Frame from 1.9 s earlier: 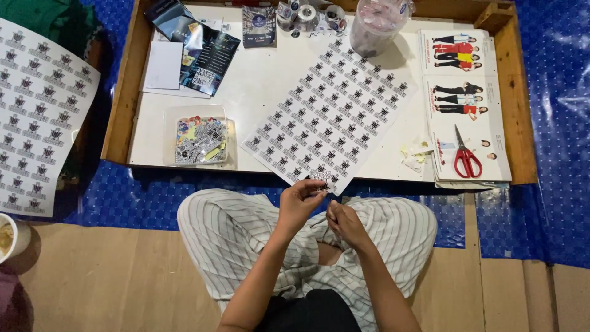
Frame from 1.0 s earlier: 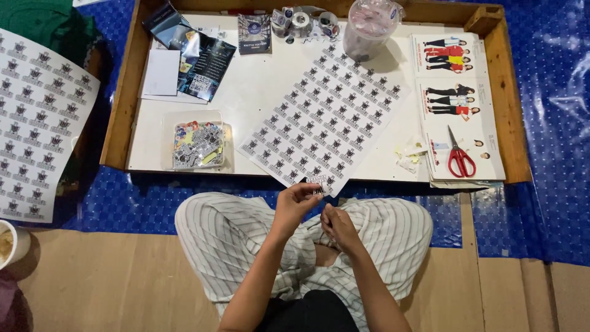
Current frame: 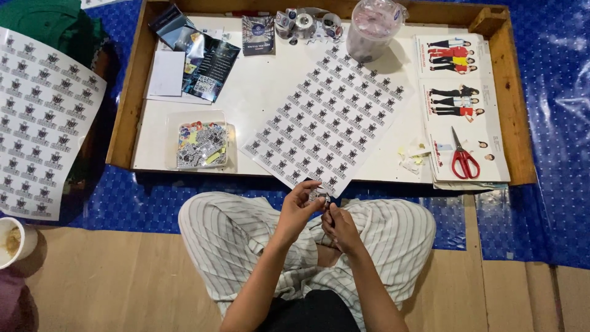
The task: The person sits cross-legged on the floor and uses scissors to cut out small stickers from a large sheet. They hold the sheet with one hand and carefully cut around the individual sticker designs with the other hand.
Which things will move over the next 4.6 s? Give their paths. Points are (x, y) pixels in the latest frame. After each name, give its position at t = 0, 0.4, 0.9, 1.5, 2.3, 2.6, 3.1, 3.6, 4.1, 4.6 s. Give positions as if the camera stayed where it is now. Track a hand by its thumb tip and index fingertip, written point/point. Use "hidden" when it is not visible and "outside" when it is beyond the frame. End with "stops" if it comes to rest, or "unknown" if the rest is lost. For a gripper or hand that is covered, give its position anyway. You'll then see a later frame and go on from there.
small black-and-white sticker: (318, 196) (318, 197) (317, 199) (316, 199) (309, 190) (311, 187) (311, 190) (312, 191) stops
left hand: (322, 200)/(320, 184) (325, 199)/(319, 193) (323, 200)/(318, 194) (321, 204)/(313, 191) (315, 194)/(306, 184) (314, 192)/(312, 189) (317, 199)/(315, 186) stops

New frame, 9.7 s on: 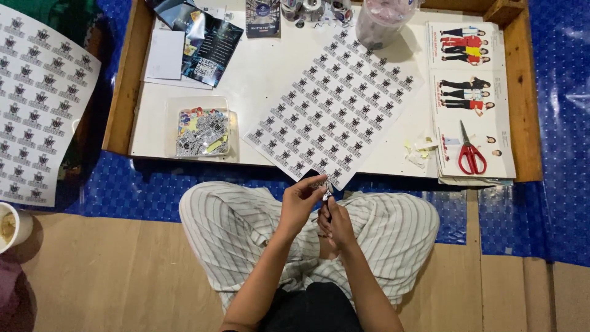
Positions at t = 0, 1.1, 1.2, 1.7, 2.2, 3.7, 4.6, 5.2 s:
small black scissors: (327, 201) (329, 205) (330, 205) (329, 206) (328, 207) (358, 168) (421, 155) (438, 167)
small black-and-white sticker: (327, 190) (329, 192) (331, 193) (330, 194) (329, 194) (208, 149) hidden hidden
left hand: (325, 191)/(325, 176) (324, 192)/(326, 179) (324, 191)/(324, 182) (323, 191)/(321, 185) (325, 190)/(321, 185) (216, 140)/(202, 137) (285, 174)/(288, 165) (282, 166)/(283, 164)
right hand: (337, 197)/(329, 217) (333, 198)/(330, 217) (335, 197)/(332, 216) (335, 197)/(331, 217) (334, 196)/(331, 214) (341, 174)/(350, 175) (413, 154)/(414, 160) (426, 163)/(429, 167)

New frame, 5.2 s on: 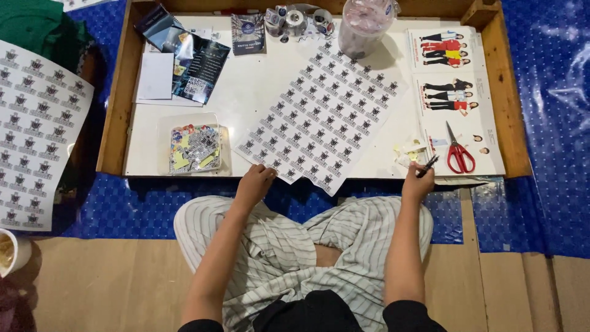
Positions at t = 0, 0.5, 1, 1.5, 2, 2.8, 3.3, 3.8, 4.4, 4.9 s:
small black scissors: (427, 167) (373, 171) (343, 187) (319, 202) (304, 192) (301, 185) stops
left hand: (272, 177)/(273, 175) (276, 175)/(268, 170) (275, 177)/(273, 172) (278, 177)/(275, 170) (276, 178)/(274, 162) (284, 179)/(278, 165) (285, 177)/(281, 163) stops
right hand: (415, 164)/(418, 168) (375, 173)/(370, 176) (345, 179)/(337, 193) (320, 194)/(314, 204) (303, 188)/(303, 201) (299, 176)/(297, 191) stops

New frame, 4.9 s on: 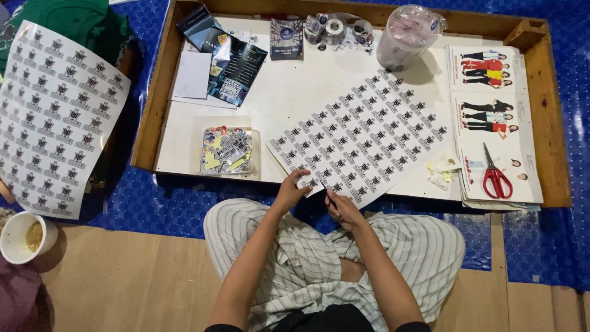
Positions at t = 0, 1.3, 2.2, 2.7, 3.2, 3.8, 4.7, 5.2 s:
small black scissors: (329, 196) (328, 192) (325, 189) (324, 187) (322, 186) (325, 184) (344, 199) (360, 191)
left hand: (314, 190)/(311, 174) (313, 191)/(311, 175) (312, 190)/(310, 175) (311, 190)/(309, 175) (310, 190)/(309, 174) (310, 191)/(308, 173) (345, 230)/(330, 186) (324, 210)/(326, 205)
right hand: (329, 188)/(326, 204) (328, 186)/(327, 200) (326, 183)/(326, 197) (325, 183)/(328, 196) (321, 180)/(326, 192) (325, 183)/(330, 196) (349, 200)/(340, 208) (359, 196)/(355, 206)

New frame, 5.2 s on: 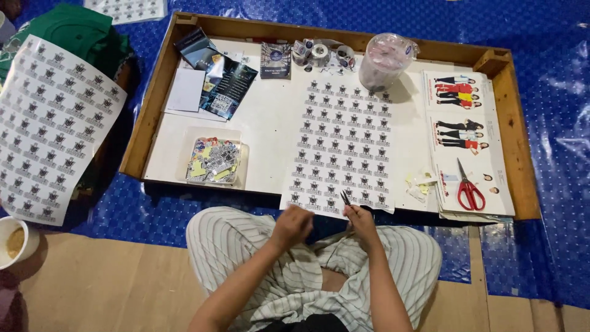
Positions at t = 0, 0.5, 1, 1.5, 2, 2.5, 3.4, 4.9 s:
small black scissors: (347, 201) (346, 203) (350, 210) (332, 235) (333, 243) (334, 240) (339, 232) (341, 229)
left hand: (312, 219)/(314, 214) (297, 208)/(294, 202) (301, 209)/(295, 203) (295, 201)/(296, 200) (305, 211)/(300, 200) (299, 206)/(296, 192) (306, 209)/(297, 193) (307, 211)/(300, 196)
right hand: (345, 206)/(342, 216) (343, 206)/(343, 219) (343, 215)/(344, 224) (338, 232)/(323, 243) (339, 237)/(326, 249) (341, 236)/(325, 248) (345, 227)/(333, 241) (349, 218)/(337, 231)

